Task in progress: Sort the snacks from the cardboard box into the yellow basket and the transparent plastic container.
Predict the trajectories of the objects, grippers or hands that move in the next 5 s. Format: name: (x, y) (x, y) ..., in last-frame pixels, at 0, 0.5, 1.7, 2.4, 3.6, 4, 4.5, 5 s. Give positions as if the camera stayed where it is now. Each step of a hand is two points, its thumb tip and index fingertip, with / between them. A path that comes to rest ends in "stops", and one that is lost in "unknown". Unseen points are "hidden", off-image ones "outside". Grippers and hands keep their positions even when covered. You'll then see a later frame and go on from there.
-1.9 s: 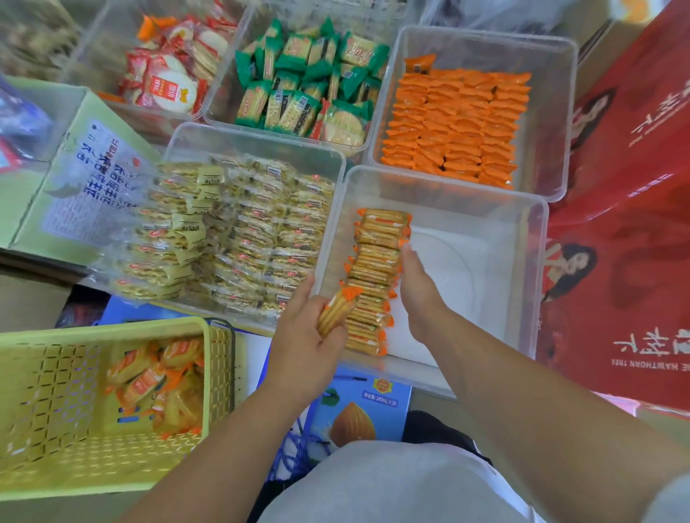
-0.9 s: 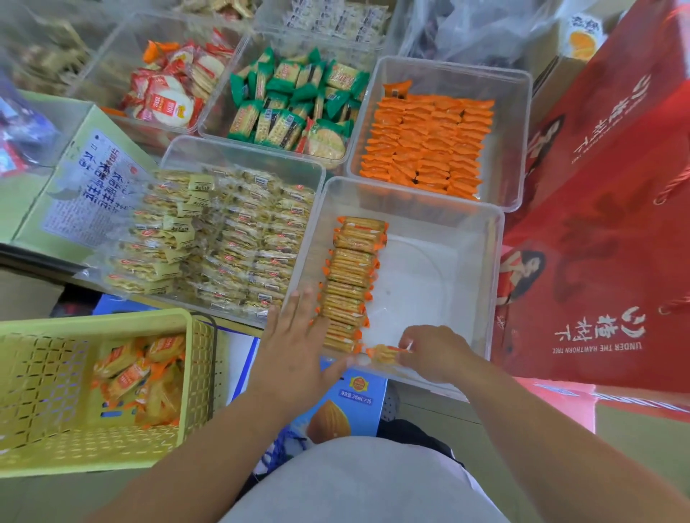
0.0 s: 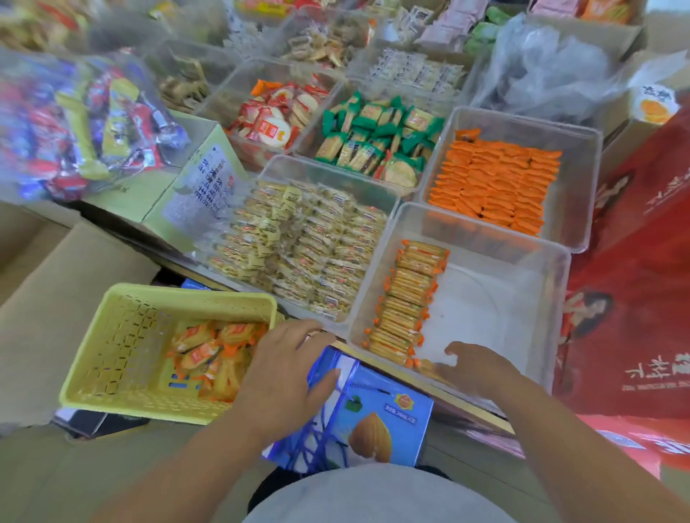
yellow plastic basket: (172, 354) (181, 353) (186, 355) (177, 355) stops
bunch of orange-ended biscuit packets: hidden hidden (188, 348) (249, 338) (439, 344) (443, 346) (441, 348) (435, 344)
left hand: (335, 367)/(330, 341) (219, 351)/(206, 348) (197, 363)/(197, 355) (256, 339)/(295, 319) (389, 369)/(376, 326) (387, 370)/(377, 330) (387, 371)/(378, 333) (386, 371)/(378, 336)
right hand: (432, 360)/(446, 346) (254, 370)/(263, 346) (258, 372)/(268, 358) (235, 329)/(309, 286) (428, 356)/(439, 323) (464, 354)/(458, 339) (469, 352)/(451, 331) (453, 342)/(445, 326)

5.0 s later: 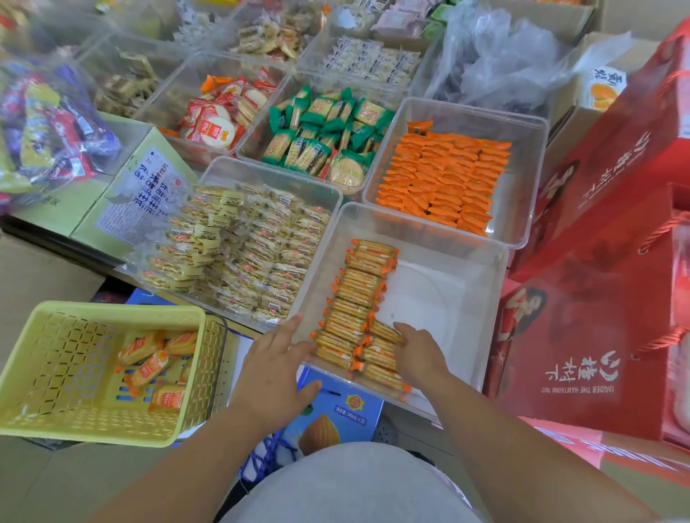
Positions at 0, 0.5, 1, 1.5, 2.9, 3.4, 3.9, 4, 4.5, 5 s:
yellow plastic basket: (113, 372) (113, 372) (113, 372) (127, 371) (135, 372) (131, 369) (115, 372) stops
bunch of orange-ended biscuit packets: hidden hidden hidden hidden (155, 397) (121, 386) (152, 381) (195, 385) (304, 384) (344, 363)
left hand: (321, 378)/(317, 342) (324, 387)/(319, 345) (268, 395)/(260, 353) (137, 364)/(124, 341) (169, 409)/(177, 395) (128, 396)/(140, 365) (175, 394)/(190, 364) (218, 391)/(234, 361) (306, 349)/(306, 338) (315, 332)/(355, 339)
right hand: (401, 343)/(396, 326) (389, 366)/(402, 326) (368, 349)/(392, 310) (168, 387)/(179, 345) (177, 388)/(185, 347) (163, 389)/(182, 344) (169, 359)/(164, 358) (215, 362)/(199, 356) (314, 365)/(334, 358) (342, 357)/(357, 331)

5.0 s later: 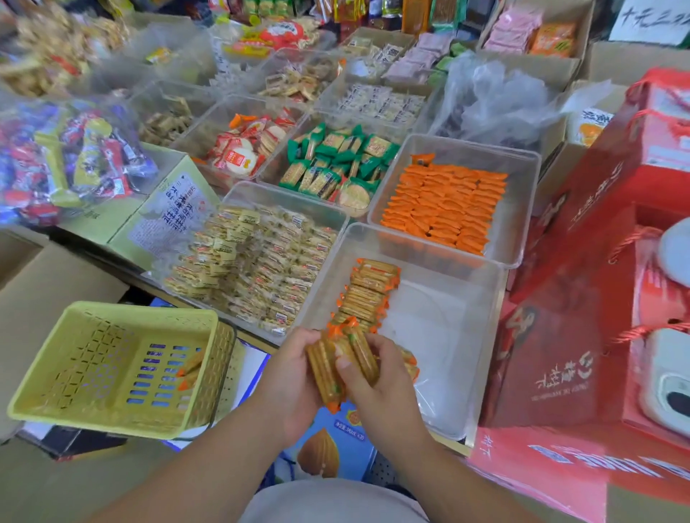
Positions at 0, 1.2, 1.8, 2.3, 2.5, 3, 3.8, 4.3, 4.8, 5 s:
yellow plastic basket: (121, 369) (121, 369) (121, 369) (121, 369) (121, 369) (121, 369) (158, 369) (163, 374) (168, 375) (171, 376)
bunch of orange-ended biscuit packets: (342, 361) (396, 323) (395, 331) (392, 331) (392, 330) (399, 331) stops
bunch of orange-ended biscuit packets: (190, 369) (190, 369) (190, 369) (190, 369) (190, 369) (190, 369) (191, 377) (199, 378) (205, 379) (196, 377)
left hand: (316, 333)/(353, 341) (349, 381)/(312, 316) (344, 382)/(315, 322) (344, 381)/(318, 320) (342, 378)/(318, 319) (261, 371)/(256, 341) (210, 377)/(206, 363) (216, 383)/(220, 381) (221, 383)/(229, 379) (212, 380)/(223, 377)
right hand: (340, 355)/(356, 334) (397, 342)/(408, 308) (404, 336)/(408, 307) (411, 338)/(404, 307) (396, 334)/(404, 305) (365, 340)/(385, 311) (196, 382)/(205, 334) stops

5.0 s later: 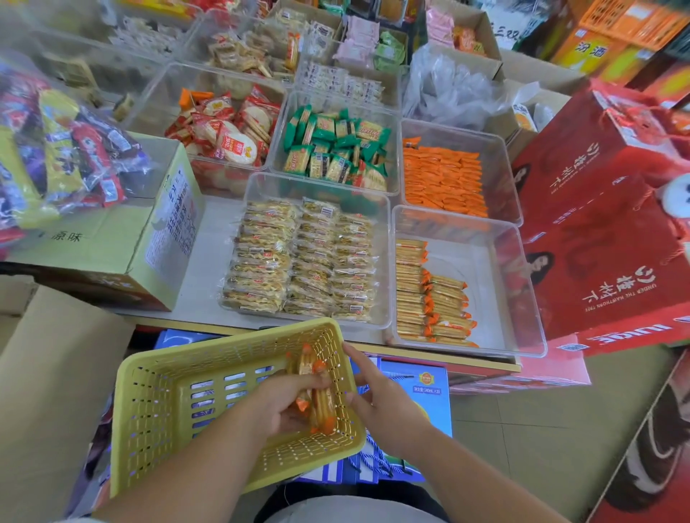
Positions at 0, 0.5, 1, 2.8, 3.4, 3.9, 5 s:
yellow plastic basket: (237, 410) (238, 406) (205, 414) stops
bunch of orange-ended biscuit packets: (314, 390) (275, 385) (401, 356) (465, 306) (460, 263) (462, 254) (446, 262)
left hand: (336, 386)/(322, 384) (292, 391)/(288, 360) (405, 351)/(394, 338) (462, 281)/(453, 285) (447, 257)/(445, 262) (451, 303)/(438, 268) (420, 298)/(390, 252)
right hand: (345, 386)/(340, 338) (321, 377)/(327, 340) (409, 357)/(391, 339) (469, 290)/(444, 265) (470, 272)/(450, 257) (461, 276)/(472, 236) (461, 248)/(470, 250)

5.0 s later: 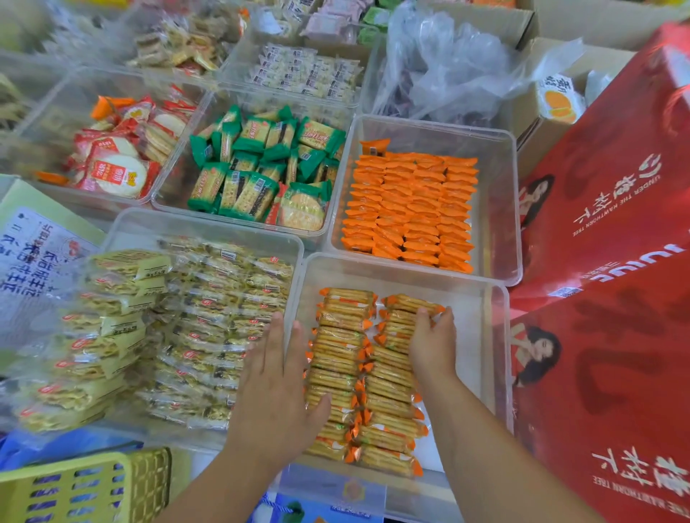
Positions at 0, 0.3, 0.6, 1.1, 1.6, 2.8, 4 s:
right hand: (425, 308)/(447, 305) (385, 311)/(423, 299) (368, 339)/(397, 299) (358, 342)/(379, 298) (357, 397)/(374, 348) (363, 403)/(404, 345) (338, 341)/(364, 299)

